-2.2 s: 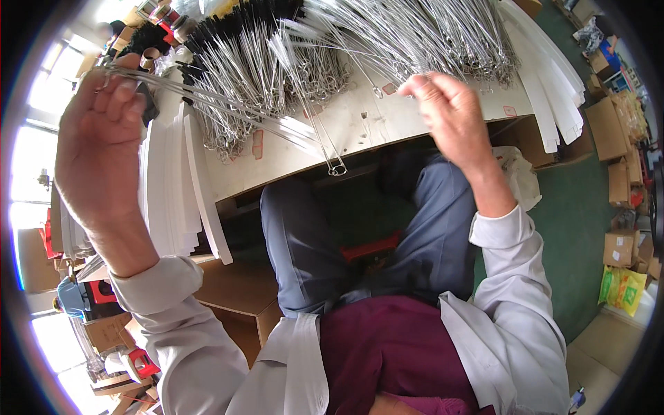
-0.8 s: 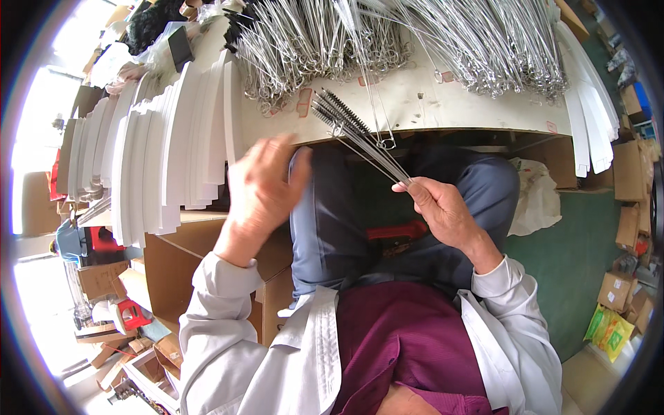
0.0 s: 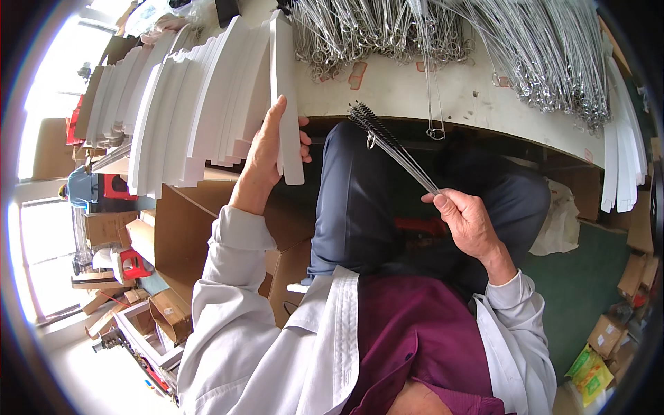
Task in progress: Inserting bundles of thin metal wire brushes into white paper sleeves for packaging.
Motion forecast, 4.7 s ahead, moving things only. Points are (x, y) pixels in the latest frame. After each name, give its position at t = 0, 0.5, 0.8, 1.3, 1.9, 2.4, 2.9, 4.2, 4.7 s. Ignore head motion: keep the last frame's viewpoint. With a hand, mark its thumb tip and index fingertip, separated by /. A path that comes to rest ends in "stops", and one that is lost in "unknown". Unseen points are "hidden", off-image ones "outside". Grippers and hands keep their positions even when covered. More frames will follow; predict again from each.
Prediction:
bundle of thin wire brushes: (403, 159) (394, 178) (391, 193) (393, 193) (393, 194) (391, 197) (397, 195) (416, 180) hidden
long white paper sleeve box: (284, 95) (303, 100) (296, 103) (279, 102) (275, 110) (269, 112) (280, 108) (338, 120) (367, 150)
left hand: (288, 103)/(304, 123) (317, 107)/(322, 113) (315, 107)/(320, 102) (292, 94)/(307, 91) (290, 100)/(303, 102) (282, 99)/(296, 102) (289, 98)/(308, 101) (349, 112)/(371, 122) (397, 194)/(398, 197)
right hand: (436, 195)/(428, 200) (433, 211)/(423, 218) (432, 224)/(423, 234) (431, 224)/(425, 241) (426, 226)/(428, 231) (428, 227)/(432, 229) (431, 221)/(426, 242) (424, 184)/(421, 184) (423, 183)/(423, 189)

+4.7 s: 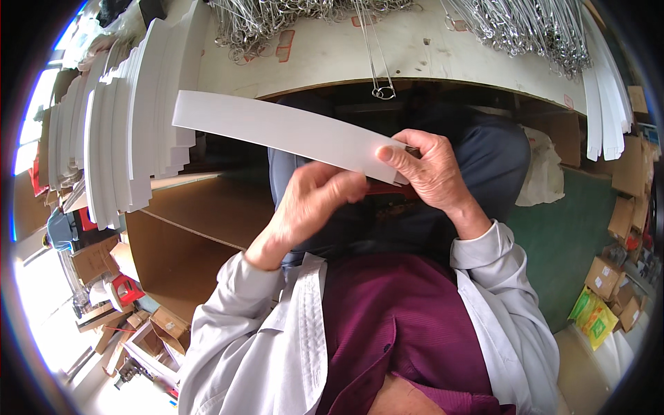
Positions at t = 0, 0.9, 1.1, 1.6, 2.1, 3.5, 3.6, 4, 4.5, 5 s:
long white paper sleeve box: (294, 129) (373, 176) (369, 169) (363, 172) (363, 173) (363, 177) (363, 177) (362, 183) stops
left hand: (347, 169)/(353, 171) (369, 198)/(361, 157) (371, 192)/(354, 155) (364, 194)/(347, 158) (369, 198)/(351, 157) (370, 201)/(353, 161) (369, 202)/(353, 162) (368, 207)/(353, 168) (371, 207)/(356, 158) (372, 211)/(360, 162)
right hand: (377, 152)/(380, 156) (367, 173)/(387, 121) (376, 166)/(388, 121) (382, 175)/(382, 147) (385, 174)/(377, 157) (393, 172)/(389, 173) (393, 174)/(388, 174) (390, 183)/(386, 185) (392, 176)/(389, 176) (392, 182)/(383, 183)

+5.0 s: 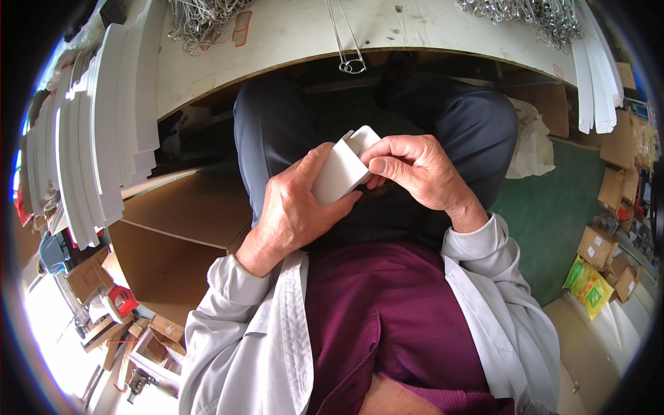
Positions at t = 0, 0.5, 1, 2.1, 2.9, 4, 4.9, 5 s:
long white paper sleeve box: (339, 170) (339, 171) (332, 158) (337, 164) (339, 171) (342, 173) (351, 175) (351, 175)
right hand: (368, 164)/(359, 165) (366, 161)/(358, 161) (372, 156)/(363, 154) (369, 154)/(366, 132) (366, 159)/(362, 142) (367, 158)/(357, 156) (368, 144)/(378, 171) (368, 144)/(377, 171)

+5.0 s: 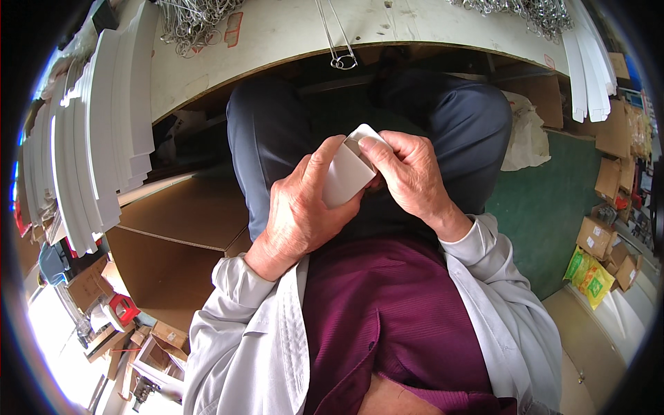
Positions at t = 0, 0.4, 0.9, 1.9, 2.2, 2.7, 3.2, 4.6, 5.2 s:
long white paper sleeve box: (347, 171) (347, 172) (347, 172) (350, 179) (344, 181) (346, 186) (343, 184) stops
right hand: (362, 140)/(372, 167) (360, 139)/(363, 166) (361, 138)/(364, 165) (360, 144)/(352, 159) (357, 149)/(349, 158) (356, 162)/(354, 156) (371, 159)/(370, 151) (383, 150)/(379, 140) (363, 161)/(362, 153)

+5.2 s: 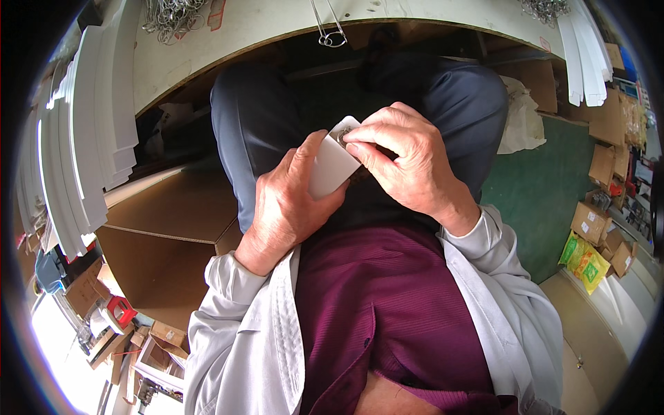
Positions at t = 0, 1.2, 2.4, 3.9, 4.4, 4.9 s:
long white paper sleeve box: (333, 164) (335, 169) (322, 156) (316, 168) (322, 169) (325, 163)
left hand: (338, 185)/(322, 130) (340, 190)/(327, 138) (337, 181)/(312, 117) (338, 175)/(304, 117) (340, 172)/(314, 136) (335, 174)/(312, 138)
right hand: (355, 142)/(354, 133) (355, 148)/(356, 141) (356, 146)/(348, 119) (329, 155)/(327, 150) (325, 156)/(330, 144) (338, 140)/(335, 150)

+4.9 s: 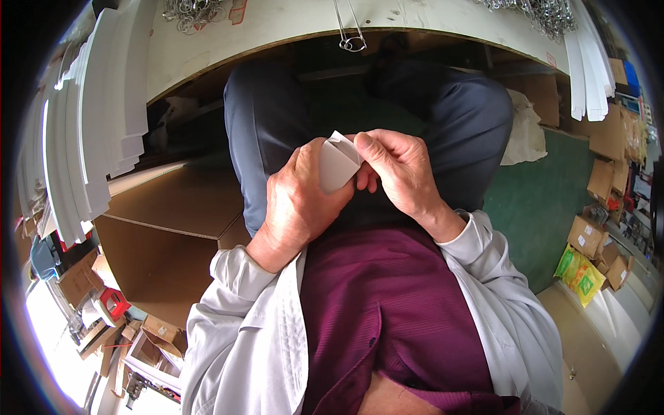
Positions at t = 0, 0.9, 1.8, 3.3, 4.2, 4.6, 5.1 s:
long white paper sleeve box: (337, 164) (332, 166) (257, 177) (50, 134) hidden hidden hidden
long white paper sleeve box: hidden hidden hidden (583, 66) (565, 54) (560, 70) (580, 118)
left hand: (344, 176)/(324, 139) (346, 173)/(324, 138) (272, 191)/(261, 174) (76, 121)/(61, 102) (287, 121)/(285, 105) (292, 120)/(290, 104) (301, 122)/(302, 103)
right hand: (351, 142)/(346, 152) (341, 162)/(336, 145) (333, 136)/(327, 113) (342, 133)/(342, 132) (551, 94)/(570, 100) (534, 101)/(538, 107) (513, 152)/(532, 147)

